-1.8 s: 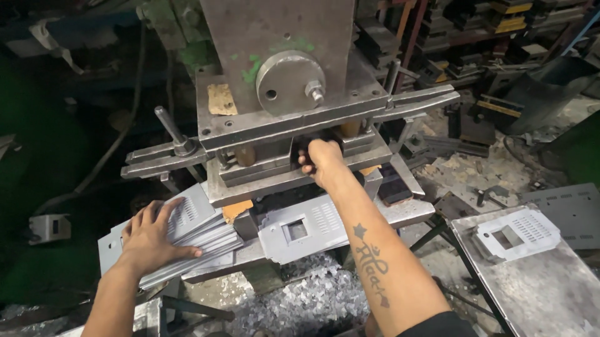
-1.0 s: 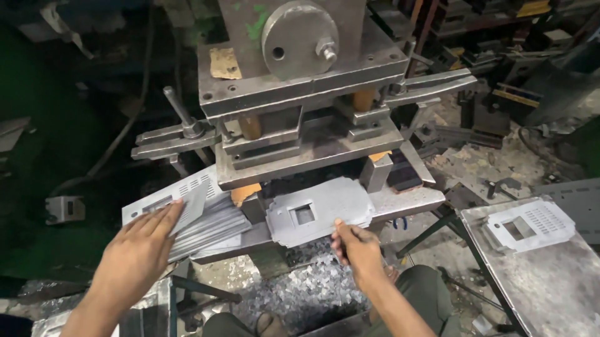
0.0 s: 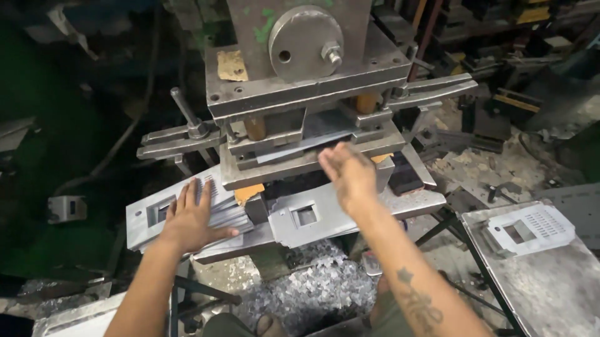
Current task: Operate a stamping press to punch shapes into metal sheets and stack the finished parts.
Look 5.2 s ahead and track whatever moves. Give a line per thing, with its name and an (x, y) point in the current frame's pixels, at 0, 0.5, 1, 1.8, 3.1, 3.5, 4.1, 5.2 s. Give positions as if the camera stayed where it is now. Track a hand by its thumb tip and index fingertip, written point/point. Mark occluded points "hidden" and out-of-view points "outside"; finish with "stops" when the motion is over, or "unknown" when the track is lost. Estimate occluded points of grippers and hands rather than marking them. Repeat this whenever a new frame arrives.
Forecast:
perforated metal plate: (307, 137) (319, 124) (308, 143) (317, 118) hidden (321, 200) (320, 218) (318, 217)
perforated metal plate: (175, 207) (175, 207) (175, 207) (175, 207) (175, 207) (171, 204) (177, 202) (285, 209)
left hand: (238, 232)/(208, 183) (239, 228)/(207, 182) (240, 226)/(208, 182) (239, 223)/(207, 181) (234, 221)/(206, 182) (222, 222)/(199, 175) (204, 233)/(195, 174) (230, 231)/(221, 182)
right hand: (333, 150)/(337, 147) (318, 140)/(316, 143) (323, 141)/(319, 146) (327, 136)/(323, 127) (325, 133)/(318, 130) (344, 219)/(340, 220) (344, 228)/(338, 242) (350, 214)/(339, 211)

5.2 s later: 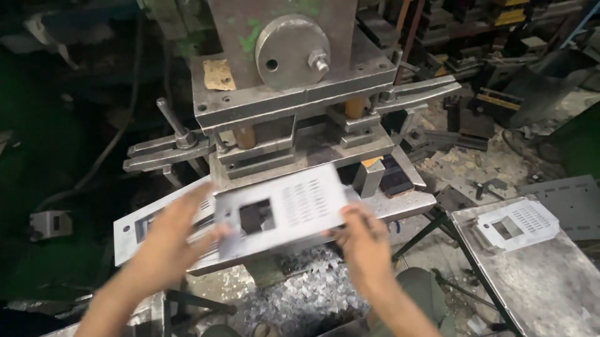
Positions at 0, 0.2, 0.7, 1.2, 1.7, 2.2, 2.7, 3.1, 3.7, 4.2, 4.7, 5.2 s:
perforated metal plate: (280, 210) (311, 172) (313, 131) (312, 127) (309, 124) (310, 124) (315, 156) (318, 183) (323, 218) (315, 219) stops
perforated metal plate: (155, 221) (155, 221) (155, 221) (155, 221) (155, 221) (155, 221) (155, 221) (155, 221) (177, 212) (172, 217) (142, 236) (290, 218)
left hand: (227, 233)/(217, 186) (206, 211)/(186, 187) (213, 208)/(188, 190) (214, 208)/(188, 191) (214, 208)/(187, 192) (213, 208)/(187, 191) (214, 207)/(187, 191) (213, 207)/(186, 190) (200, 251)/(176, 191) (192, 256)/(174, 196) (156, 279)/(153, 206) (270, 258)/(239, 177)
right hand: (343, 213)/(333, 210) (369, 164)/(369, 166) (331, 157)/(324, 157) (323, 141)/(318, 135) (312, 146)/(304, 141) (312, 143)/(306, 141) (315, 144)/(308, 141) (316, 136)/(310, 134) (348, 229)/(343, 236) (350, 254)/(343, 272) (316, 275)/(307, 282) (316, 230)/(311, 221)

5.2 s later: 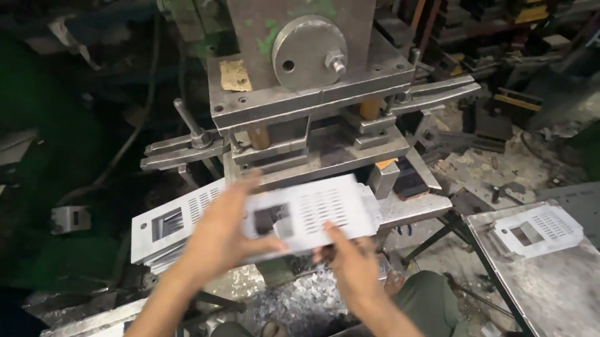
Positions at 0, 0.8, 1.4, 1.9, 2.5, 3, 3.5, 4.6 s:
perforated metal plate: (305, 214) (324, 129) (322, 125) (322, 126) (328, 167) (334, 204) (326, 215) (326, 215)
perforated metal plate: (183, 216) (183, 216) (183, 216) (183, 216) (183, 216) (182, 212) (180, 218) (318, 133)
left hand: (282, 254)/(252, 173) (247, 225)/(210, 184) (248, 224)/(209, 184) (247, 226)/(209, 184) (247, 223)/(209, 184) (221, 238)/(209, 183) (196, 260)/(184, 185) (249, 234)/(216, 187)
right hand: (329, 228)/(324, 219) (320, 149)/(319, 155) (331, 145)/(322, 140) (331, 147)/(321, 140) (333, 143)/(325, 137) (359, 223)/(354, 222) (325, 252)/(319, 261) (329, 165)/(323, 164)

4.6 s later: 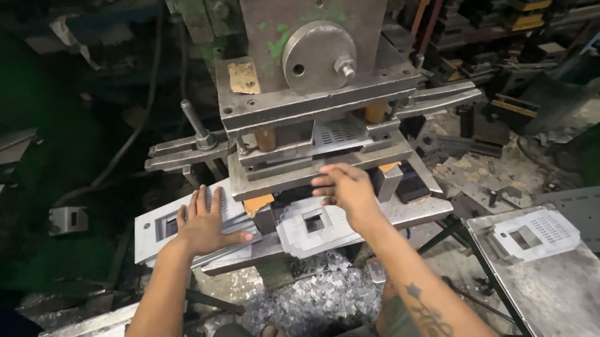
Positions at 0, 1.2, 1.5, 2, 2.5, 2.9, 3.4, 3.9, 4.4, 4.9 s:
perforated metal plate: (323, 136) (323, 125) (322, 136) (320, 161) (331, 215) stops
perforated metal plate: (182, 217) (182, 217) (182, 217) (182, 217) (187, 209) (212, 251) (323, 192) (327, 135) (325, 128) (326, 125)
left hand: (250, 236)/(217, 188) (252, 235)/(216, 189) (252, 234)/(216, 188) (248, 234)/(216, 189) (216, 244)/(206, 182) (241, 298)/(227, 218) (238, 203)/(233, 184) (248, 229)/(212, 187) stops
right hand: (331, 168)/(325, 167) (336, 149)/(327, 142) (337, 149)/(329, 141) (342, 173)/(345, 175) (354, 240)/(350, 254) (303, 268)/(290, 273) (361, 203)/(362, 194) (339, 162)/(333, 161) (337, 145)/(333, 141) (334, 150)/(323, 145)

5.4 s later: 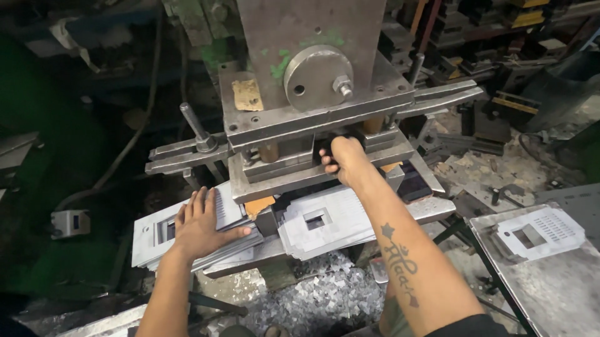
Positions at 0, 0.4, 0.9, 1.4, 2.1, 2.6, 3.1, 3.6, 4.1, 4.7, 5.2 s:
perforated metal plate: (327, 152) (328, 176) (331, 220) stops
perforated metal plate: (180, 221) (180, 221) (175, 225) (168, 235) (298, 247) (319, 143) (325, 129) (326, 129) (325, 128) (325, 128) (327, 164)
left hand: (249, 230)/(212, 191) (246, 233)/(212, 191) (184, 245)/(201, 211) (205, 265)/(197, 235) (291, 285)/(282, 241) (240, 243)/(210, 202) (242, 241)/(207, 203) stops
right hand: (335, 149)/(327, 141) (354, 182)/(352, 187) (325, 258)/(319, 268) (320, 271)/(313, 284) (342, 246)/(331, 243) (368, 152)/(358, 159) (331, 149)/(319, 153) (339, 151)/(326, 147) stops

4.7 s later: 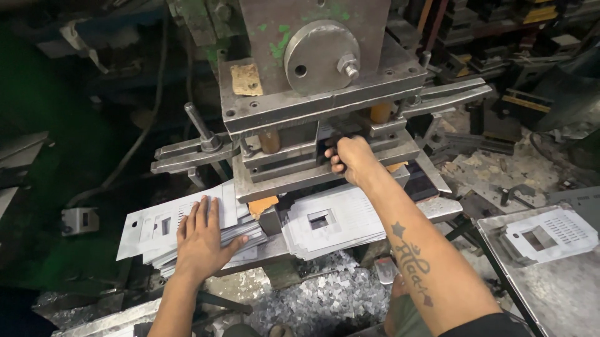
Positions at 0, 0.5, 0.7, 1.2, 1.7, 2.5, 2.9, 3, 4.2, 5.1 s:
perforated metal plate: (330, 126) (331, 162) (331, 177) (333, 214) (332, 213) (332, 213) (332, 213) (332, 213) (332, 213) hidden
perforated metal plate: (181, 221) (181, 221) (181, 221) (179, 218) (284, 220) (327, 140) (330, 122) (329, 122) hidden (334, 212)
left hand: (245, 238)/(211, 200) (244, 235)/(211, 199) (243, 229)/(212, 199) (225, 234)/(215, 209) (294, 258)/(276, 226) (234, 230)/(203, 203) (235, 229)/(204, 203) (235, 230)/(204, 203) (235, 228)/(203, 203) (207, 246)/(211, 215)
right hand: (340, 146)/(330, 143) (342, 149)/(328, 144) (340, 143)/(331, 139) (361, 234)/(354, 241) (274, 284)/(265, 267) (339, 162)/(333, 161) (329, 144)/(325, 145) (331, 144)/(326, 143) (339, 146)/(328, 142) (335, 259)/(333, 254)

